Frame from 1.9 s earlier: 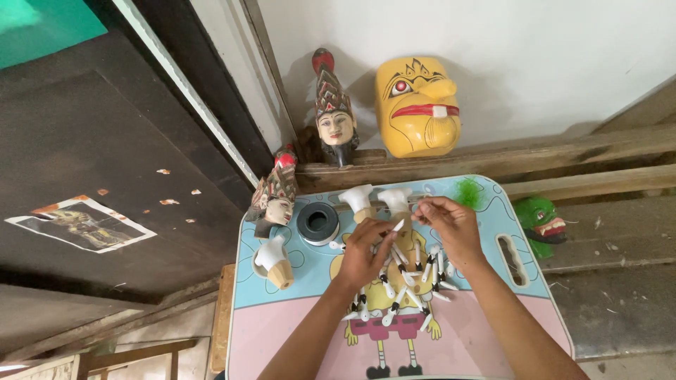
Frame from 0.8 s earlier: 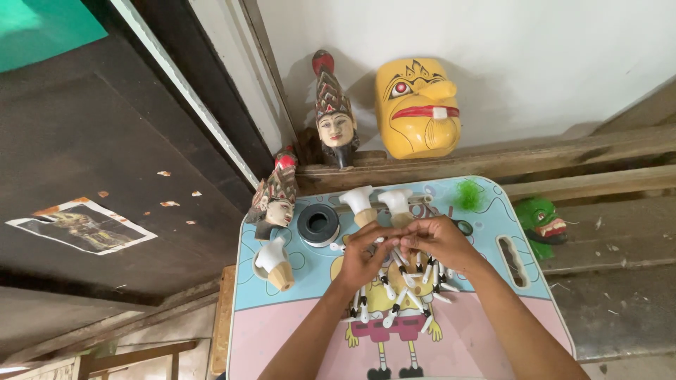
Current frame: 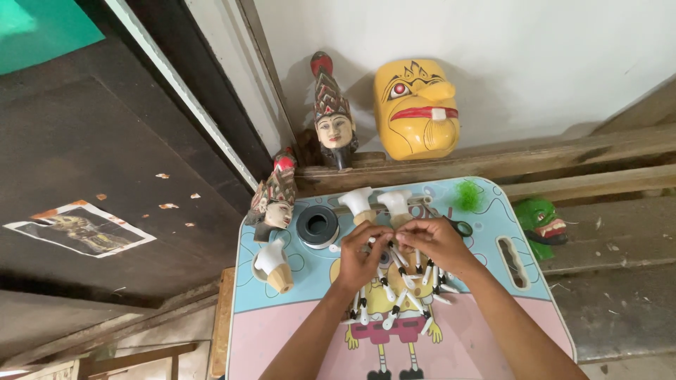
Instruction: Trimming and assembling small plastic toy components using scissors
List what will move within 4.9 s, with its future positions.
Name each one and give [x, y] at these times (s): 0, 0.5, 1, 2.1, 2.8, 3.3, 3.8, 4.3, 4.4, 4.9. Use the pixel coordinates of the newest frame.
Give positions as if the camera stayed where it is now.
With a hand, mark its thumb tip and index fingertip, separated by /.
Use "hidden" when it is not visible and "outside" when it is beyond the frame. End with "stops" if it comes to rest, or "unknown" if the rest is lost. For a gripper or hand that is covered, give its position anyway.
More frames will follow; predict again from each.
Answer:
small white puppet arm: [373, 241] [371, 237] [384, 227] [377, 236] [375, 235] [374, 233] [390, 232] stops
left hand: [390, 233]/[394, 231] [390, 233]/[393, 230] [384, 232]/[398, 236] [394, 235]/[398, 229] [391, 233]/[392, 231] [389, 232]/[390, 231] [391, 239]/[398, 248] [392, 239]/[400, 243] [392, 239]/[401, 242] [393, 239]/[402, 237]
right hand: [399, 239]/[393, 237] [396, 235]/[392, 229] [396, 230]/[395, 228] [403, 236]/[399, 235] [401, 236]/[399, 235] [398, 234]/[395, 232] [401, 226]/[399, 226] stops

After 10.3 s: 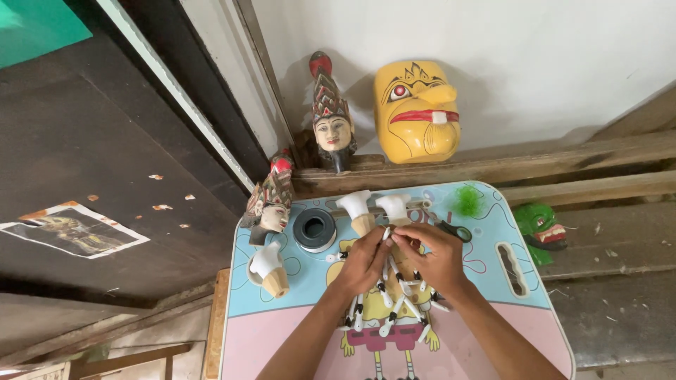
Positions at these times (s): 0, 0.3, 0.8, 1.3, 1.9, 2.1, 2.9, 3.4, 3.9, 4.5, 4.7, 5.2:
small white puppet arm: [387, 234] [388, 233] [384, 237] [383, 239] [394, 249] [396, 250] [395, 241] [389, 246] [396, 242] stops
left hand: [389, 239]/[395, 242] [392, 241]/[398, 236] [385, 242]/[393, 243] [389, 240]/[386, 256] [403, 248]/[396, 264] [401, 252]/[390, 269] [400, 246]/[401, 242] [407, 251]/[394, 250] [400, 246]/[401, 249] [395, 243]/[404, 241] stops
right hand: [397, 236]/[395, 229] [395, 236]/[392, 234] [392, 239]/[399, 245] [389, 245]/[389, 244] [407, 237]/[388, 238] [402, 243]/[393, 249] [404, 230]/[400, 233] [401, 230]/[398, 233] [409, 227]/[405, 228] [406, 227]/[401, 217] [403, 231]/[401, 217] [403, 233]/[402, 220]

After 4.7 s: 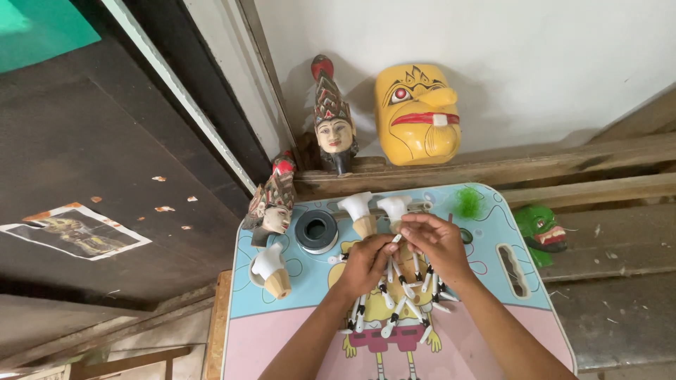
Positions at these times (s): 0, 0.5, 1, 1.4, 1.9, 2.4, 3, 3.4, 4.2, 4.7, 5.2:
small white puppet arm: [396, 239] [398, 240] [394, 238] [398, 240] [402, 243] [397, 239] [389, 234] [386, 233] [385, 231] [380, 230] [395, 239]
thin white string: hidden hidden hidden hidden [415, 230] [412, 223] [408, 220] [408, 217] [394, 225] [382, 214] [401, 225]
left hand: [396, 244]/[404, 243] [398, 246]/[406, 245] [394, 243]/[402, 243] [395, 245]/[405, 243] [398, 247]/[406, 242] [394, 245]/[403, 241] [388, 239]/[399, 236] [385, 236]/[397, 236] [384, 237]/[397, 236] [378, 234]/[391, 233] [391, 243]/[403, 243]
right hand: [404, 232]/[402, 218] [404, 234]/[402, 222] [404, 235]/[406, 222] [405, 236]/[402, 227] [415, 231]/[414, 227] [419, 223]/[413, 215] [417, 222]/[411, 219] [425, 220]/[419, 218] [401, 237]/[397, 232] [403, 238]/[402, 235] [406, 233]/[397, 226]

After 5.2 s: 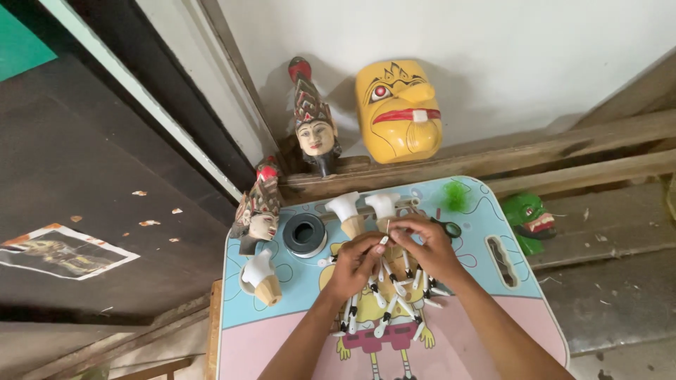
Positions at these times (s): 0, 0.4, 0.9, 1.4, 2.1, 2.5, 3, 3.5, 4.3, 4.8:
small white puppet arm: [383, 241] [386, 241] [383, 240] [382, 241] [383, 240] [384, 239] [377, 234] [372, 230] [377, 232] [381, 240]
thin white string: [389, 226] [391, 228] [397, 227] [393, 234] [395, 234] [396, 233] [401, 228] [400, 228] [405, 222] [411, 220]
left hand: [380, 245]/[391, 245] [382, 245]/[393, 245] [380, 242]/[393, 244] [385, 242]/[394, 250] [384, 242]/[395, 249] [382, 241]/[390, 256] [373, 236]/[386, 242] [367, 234]/[382, 237] [374, 237]/[387, 237] [379, 240]/[383, 244]
right hand: [394, 234]/[385, 227] [391, 239]/[384, 234] [397, 232]/[392, 227] [396, 234]/[391, 227] [391, 236]/[390, 219] [397, 234]/[392, 231] [414, 228]/[408, 228] [415, 231]/[410, 229] [418, 235]/[411, 219] [422, 220]/[419, 214]

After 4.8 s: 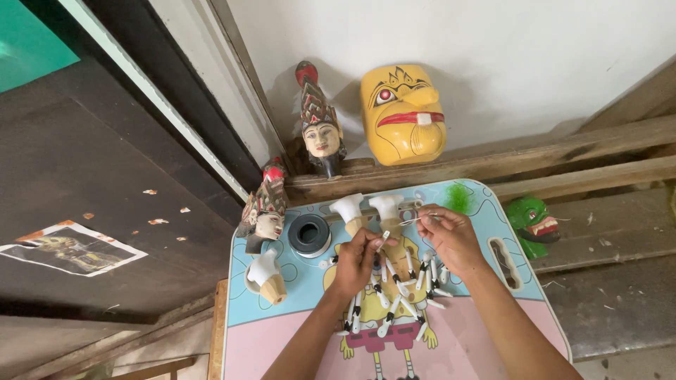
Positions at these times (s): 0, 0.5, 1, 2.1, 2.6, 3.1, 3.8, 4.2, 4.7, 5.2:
small white puppet arm: [383, 240] [396, 250] [395, 248] [404, 249] [412, 244] [405, 243] hidden hidden hidden hidden
thin white string: [413, 220] [416, 223] [387, 240] [392, 236] [395, 238] [396, 239] [390, 251] [394, 255] [392, 245] [387, 242]
left hand: [382, 239]/[385, 243] [388, 246]/[387, 252] [383, 246]/[385, 249] [379, 236]/[382, 246] [368, 233]/[374, 237] [384, 239]/[388, 243] [384, 246]/[397, 236] [389, 251]/[399, 255] [389, 249]/[391, 247] [381, 241]/[382, 240]
right hand: [424, 220]/[421, 214] [427, 212]/[426, 213] [393, 245]/[392, 242] [401, 237]/[403, 234] [404, 230]/[405, 227] [401, 232]/[402, 230] [394, 259]/[391, 256] [395, 267]/[394, 265] [396, 252]/[391, 247] [393, 248]/[389, 243]

